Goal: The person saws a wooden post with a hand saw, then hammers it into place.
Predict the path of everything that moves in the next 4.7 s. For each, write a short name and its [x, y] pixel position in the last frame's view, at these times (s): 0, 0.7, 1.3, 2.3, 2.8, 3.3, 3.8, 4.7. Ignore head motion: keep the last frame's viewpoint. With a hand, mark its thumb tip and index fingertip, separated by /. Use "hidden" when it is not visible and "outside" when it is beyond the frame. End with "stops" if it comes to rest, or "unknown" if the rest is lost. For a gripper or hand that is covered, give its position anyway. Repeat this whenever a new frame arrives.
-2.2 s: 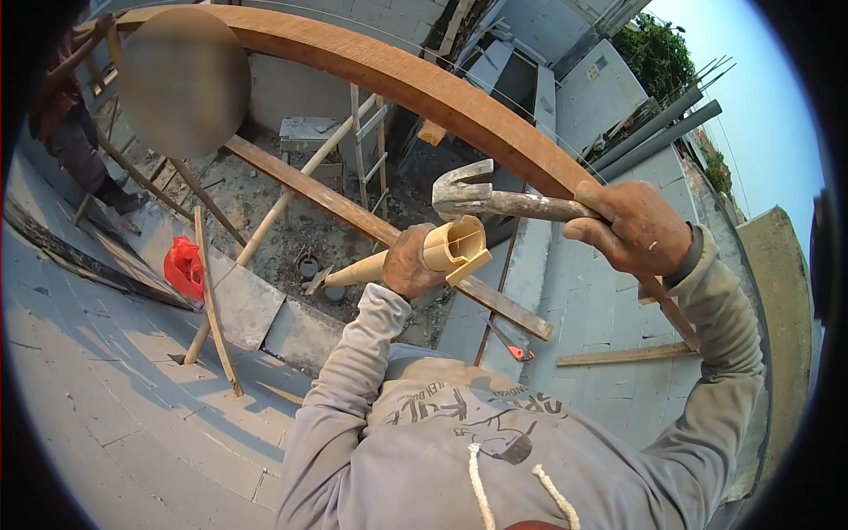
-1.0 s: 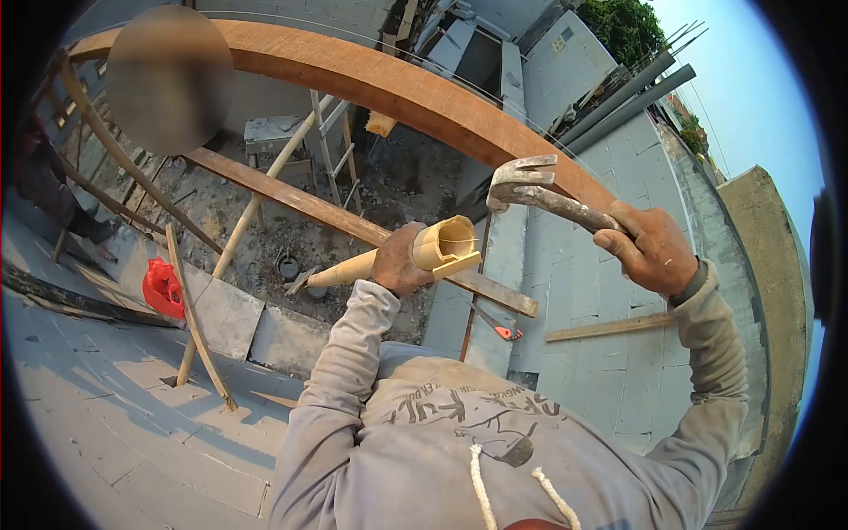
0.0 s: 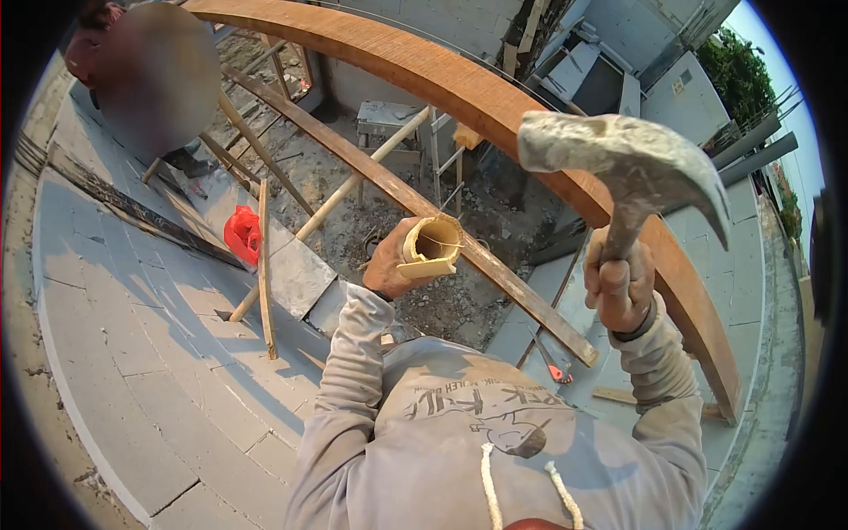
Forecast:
claw hammer: [625, 219] [521, 224] [470, 198] [476, 185] [448, 253] [425, 225] [424, 65] [436, 268]
notched bamboo pole: [424, 252] [387, 244] [385, 210] [367, 226] [361, 225] [313, 227] [341, 212] [314, 228]
left hand: [442, 273]/[433, 225] [403, 266]/[389, 218] [392, 236]/[383, 194] [378, 253]/[371, 202] [376, 251]/[368, 207] [336, 249]/[323, 205] [364, 230]/[339, 188] [346, 241]/[308, 193]
right hand: [604, 263]/[584, 259] [530, 254]/[553, 260] [465, 259]/[489, 228] [487, 230]/[523, 229] [451, 272]/[476, 259] [446, 248]/[453, 273] [431, 57]/[449, 120] [424, 297]/[436, 300]

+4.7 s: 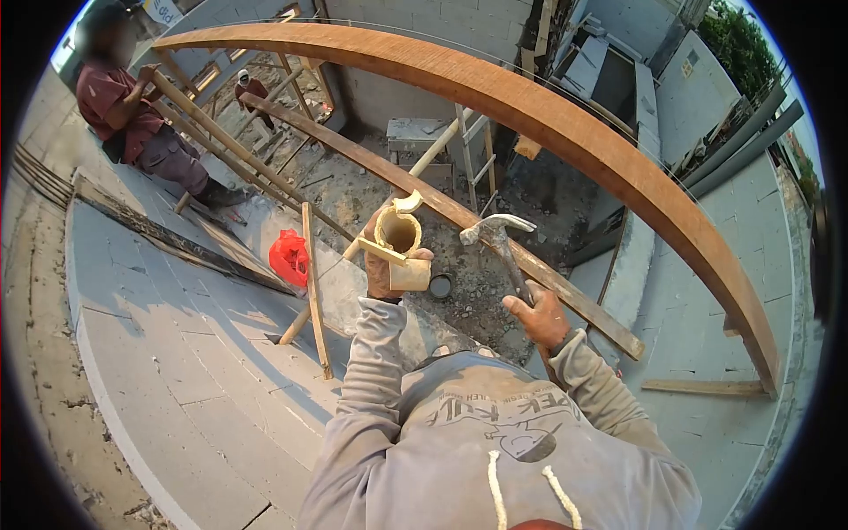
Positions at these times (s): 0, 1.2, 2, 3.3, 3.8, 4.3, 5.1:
claw hammer: [514, 272] [516, 293] [465, 256] [458, 236] [561, 268] [621, 418] [584, 413]
notched bamboo pole: [398, 242] [466, 293] [423, 282] [418, 257] [531, 264] [600, 348] [647, 369]
left hand: [431, 254]/[387, 210] [489, 318]/[460, 249] [395, 321]/[394, 286] [399, 326]/[358, 312] [531, 280]/[529, 249] [589, 365]/[607, 346] [641, 383]/[645, 368]
right hand: [507, 299]/[515, 302] [498, 306]/[498, 298] [434, 271]/[445, 267] [434, 251]/[436, 246] [550, 257]/[547, 261] [610, 412]/[608, 416] [574, 417]/[577, 417]

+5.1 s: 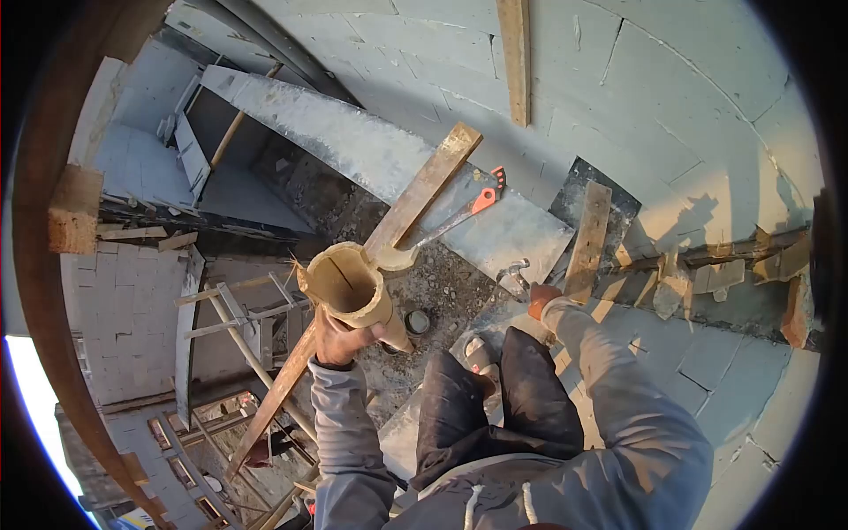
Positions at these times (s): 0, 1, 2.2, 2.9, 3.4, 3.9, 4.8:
claw hammer: [527, 290] [495, 268] [495, 268] [495, 268] hidden hidden hidden
notched bamboo pole: [360, 299] [389, 244] [397, 215] [401, 210] [492, 242] [515, 230] [532, 243]
hand saw with orange handle: [464, 215] [464, 215] [511, 228] [323, 207] [476, 272] [571, 401] [560, 398]
left hand: [384, 332]/[371, 284] [356, 274]/[372, 209] [427, 210]/[377, 177] [418, 229]/[395, 190] [509, 260]/[485, 217] [525, 264]/[501, 216] [539, 280]/[519, 225]
right hand: [533, 305]/[537, 294] [506, 200]/[498, 185] [570, 256]/[567, 250] [537, 350]/[499, 251] [541, 418]/[553, 338] [588, 515]/[619, 463] [579, 509]/[619, 463]

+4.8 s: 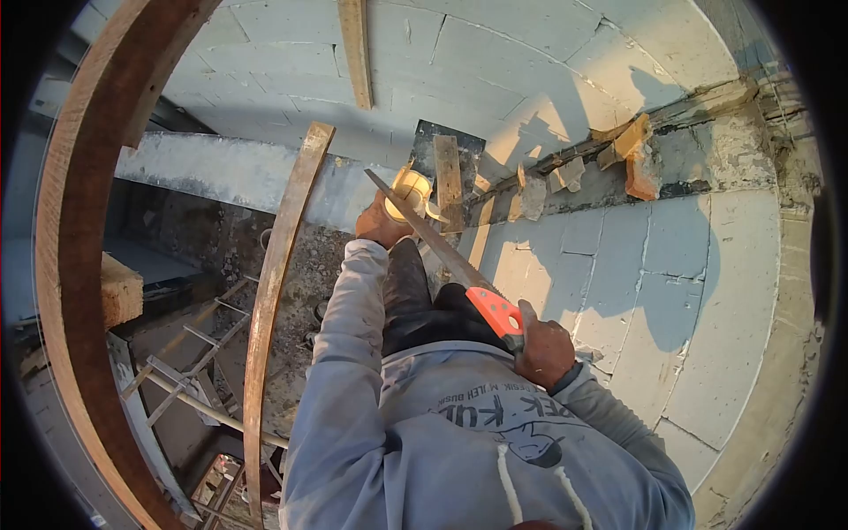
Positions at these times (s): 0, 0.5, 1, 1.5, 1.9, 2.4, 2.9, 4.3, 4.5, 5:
notched bamboo pole: [405, 199] [404, 198] [412, 199] [412, 191] [413, 196] [409, 201] [399, 203] [330, 199] [319, 196] [299, 214]
hand saw with orange handle: [457, 265] [443, 253] [411, 212] [392, 199] [390, 201] [403, 213] [408, 228] [290, 240] [314, 233] [392, 209]
left hand: [419, 220]/[393, 190] [413, 216]/[386, 193] [426, 221]/[396, 195] [419, 214]/[390, 194] [420, 219]/[391, 198] [421, 220]/[388, 200] [407, 219]/[375, 202] [358, 210]/[335, 191] [338, 209]/[309, 193] [319, 220]/[293, 203]
right hand: [519, 340]/[523, 301] [513, 331]/[515, 304] [473, 278]/[475, 251] [446, 261]/[450, 237] [446, 256]/[449, 235] [457, 281]/[463, 254] [473, 305]/[478, 278] [382, 300]/[372, 257] [413, 306]/[411, 256] [414, 220]/[426, 209]

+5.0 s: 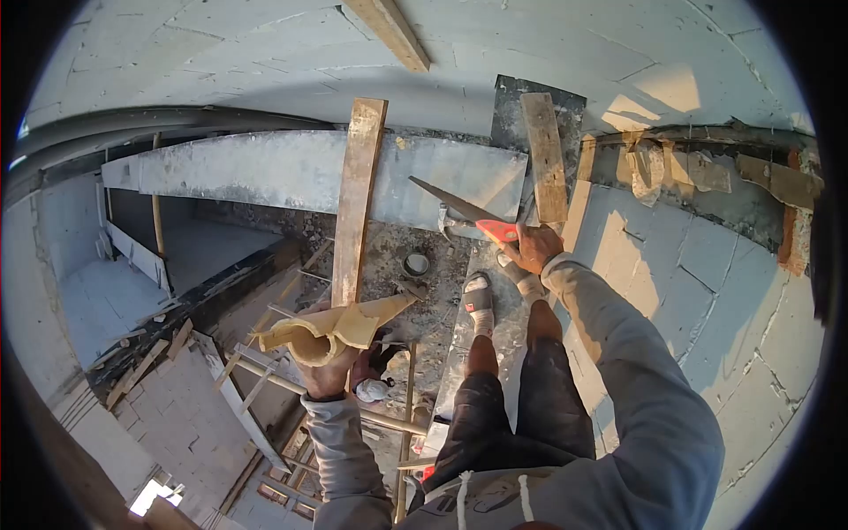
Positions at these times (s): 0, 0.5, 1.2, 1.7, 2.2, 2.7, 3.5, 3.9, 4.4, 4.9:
notched bamboo pole: [338, 331] [375, 277] [407, 219] [396, 221] [351, 314] [347, 463] outside outside outside outside
hand saw with orange handle: [477, 216] [469, 185] stops
left hand: [367, 337]/[327, 309] [416, 273]/[387, 249] [439, 215]/[394, 200] [426, 224]/[383, 209] [392, 312]/[347, 288] [367, 463]/[328, 451] outside outside outside outside
right hand: [507, 248]/[523, 228] [458, 199]/[450, 190] [400, 209]/[422, 170] [388, 327]/[371, 316] [367, 313]/[368, 281] [377, 482]/[380, 467] outside outside outside outside

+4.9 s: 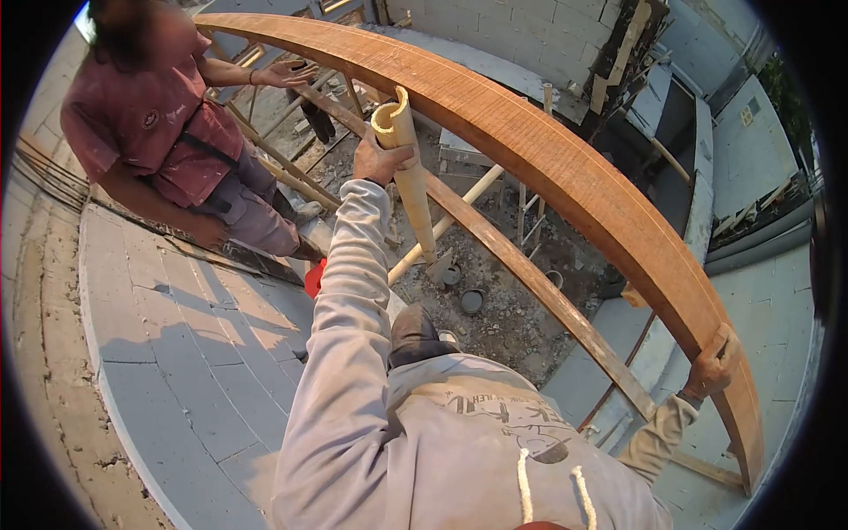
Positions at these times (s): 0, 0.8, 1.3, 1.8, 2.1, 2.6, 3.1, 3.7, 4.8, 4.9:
notched bamboo pole: [408, 175] [398, 160] [408, 168] [404, 172] [399, 163] [392, 148] [388, 150] [390, 147] [403, 139] [402, 139]
left hand: [409, 145]/[391, 123] [409, 126]/[382, 106] [411, 123]/[394, 107] [409, 123]/[382, 104] [413, 123]/[383, 103] [412, 125]/[381, 109] [414, 126]/[382, 110] [412, 129]/[384, 108] [427, 119]/[400, 93] [424, 116]/[403, 93]
right hand: [724, 329]/[724, 328] [705, 327]/[693, 319] [618, 276]/[611, 256] [616, 265]/[634, 228] [631, 255]/[650, 228] [623, 245]/[659, 246] [632, 242]/[672, 243] [635, 237]/[672, 246] [644, 237]/[680, 244] [645, 234]/[680, 238]

